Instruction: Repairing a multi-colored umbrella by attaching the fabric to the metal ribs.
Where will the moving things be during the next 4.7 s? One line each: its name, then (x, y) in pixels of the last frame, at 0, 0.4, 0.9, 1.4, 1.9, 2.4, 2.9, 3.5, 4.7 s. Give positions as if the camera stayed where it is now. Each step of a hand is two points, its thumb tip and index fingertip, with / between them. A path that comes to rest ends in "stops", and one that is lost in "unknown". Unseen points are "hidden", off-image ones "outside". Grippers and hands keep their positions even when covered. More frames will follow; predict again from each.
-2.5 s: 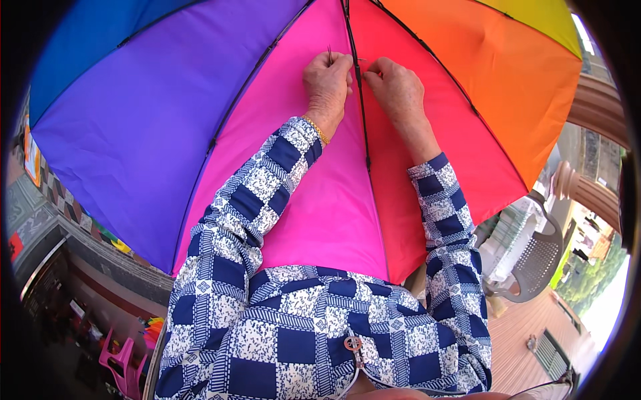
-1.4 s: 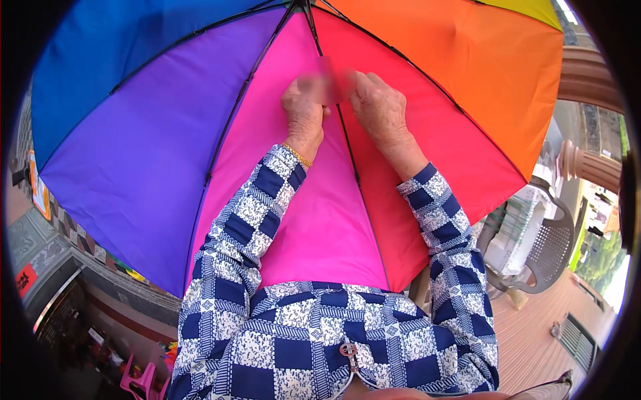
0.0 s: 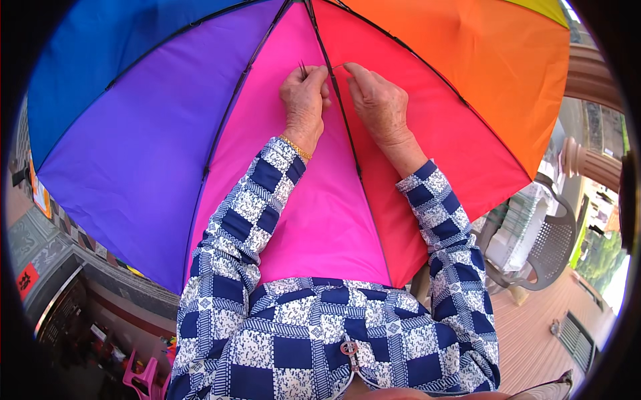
open rainbow umbrella: (306, 115) (305, 118) (304, 119) (307, 120) (306, 122) (306, 123) (306, 125) (306, 127) (303, 102)
small black thread snips: (303, 73) (305, 73) (302, 73) (305, 73) (304, 73) (302, 72) (301, 72) (300, 72) (321, 71)
sewing needle with thread: (340, 66) (339, 67) (352, 78) (339, 68) (330, 67) (336, 66) (333, 67) (353, 66) (443, 59)
right hand: (354, 77)/(350, 68) (351, 70)/(349, 66) (363, 90)/(362, 84) (348, 65)/(344, 56) (338, 68)/(338, 61) (344, 66)/(343, 63) (340, 67)/(339, 63) (369, 67)/(370, 65) (456, 58)/(447, 58)

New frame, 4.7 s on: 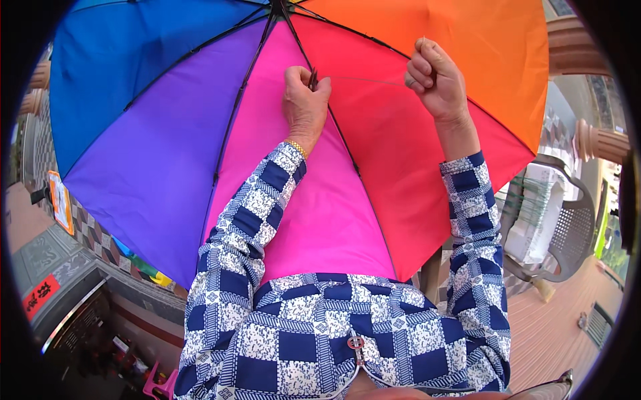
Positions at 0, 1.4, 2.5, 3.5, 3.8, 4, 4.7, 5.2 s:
open rainbow umbrella: (301, 110) (304, 112) (307, 125) (306, 130) stops
small black thread snips: (314, 80) (301, 58) (292, 78) (306, 66) (313, 64) (316, 63) (310, 65) (309, 59)
sewing needle with thread: (419, 48) (322, 73) (376, 48) (368, 72) (365, 69) (373, 67) (378, 61) (330, 70)
left hand: (326, 80)/(311, 78) (328, 59)/(324, 60) (304, 57)/(306, 62) (324, 74)/(310, 74) (322, 73)/(307, 65) (321, 70)/(306, 64) (326, 73)/(321, 69) (331, 64)/(327, 64)
right hand: (431, 45)/(422, 46) (327, 74)/(324, 66) (391, 44)/(388, 44) (381, 43)/(379, 43) (385, 32)/(382, 32) (401, 23)/(397, 23) (406, 30)/(402, 24) (323, 76)/(322, 70)

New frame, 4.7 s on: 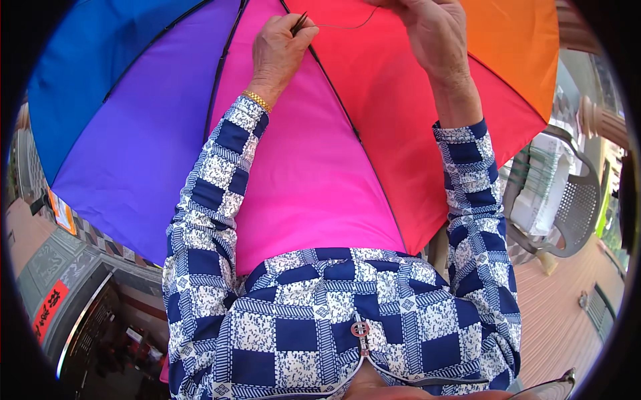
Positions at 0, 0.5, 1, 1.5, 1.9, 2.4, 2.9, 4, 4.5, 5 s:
open rainbow umbrella: (295, 96) (302, 97) (303, 100) (301, 101) (301, 103) (300, 104) (301, 107) (293, 75) stops
small black thread snips: (297, 25) (295, 18) (278, 25) (286, 23) (307, 26) (296, 21) (304, 27) (302, 43) (306, 40) (308, 39)
sewing needle with thread: (372, 13) (320, 29) (318, 29) (376, 23) (384, 25) (377, 26) (386, 31) (427, 12) (426, 16) (417, 12)
left hand: (315, 31)/(310, 28) (320, 21)/(316, 22) (298, 17)/(297, 20) (302, 25)/(301, 29) (319, 26)/(311, 27) (317, 29)/(309, 28) (317, 33)/(305, 33) (303, 54)/(291, 42) (303, 50)/(290, 45) (302, 49)/(288, 45)
right hand: outside (312, 35)/(311, 29) (328, 21)/(322, 21) (387, 16)/(383, 15) (395, 19)/(392, 18) (399, 5)/(394, 4) (413, 2)/(408, 2) (454, 6)/outside (453, 9)/(438, 1) unknown

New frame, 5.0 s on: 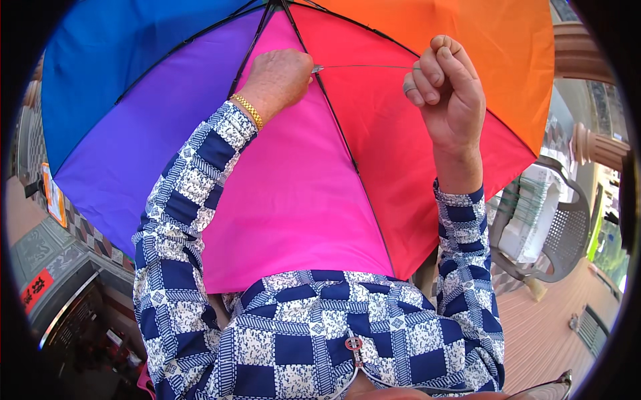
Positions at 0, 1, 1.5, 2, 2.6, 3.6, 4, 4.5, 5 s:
open rainbow umbrella: (297, 110) (297, 110) (297, 110) (297, 110) (258, 82) (287, 94) (285, 90) (310, 14) outside
small black thread snips: (314, 69) (316, 69) (312, 68) (311, 67) (300, 60) (301, 64) (303, 58) (251, 53) (182, 30)
sewing needle with thread: (419, 55) (401, 47) (363, 22) (365, 21) (404, 36) (366, 71) (360, 64) hidden hidden
left hand: (307, 78)/(295, 73) (294, 67)/(295, 69) (305, 75)/(291, 67) (305, 73)/(291, 66) (316, 72)/(299, 77) (324, 64)/(317, 57) (325, 61)/(315, 51) (266, 50)/(261, 51) (199, 21)/(204, 24)

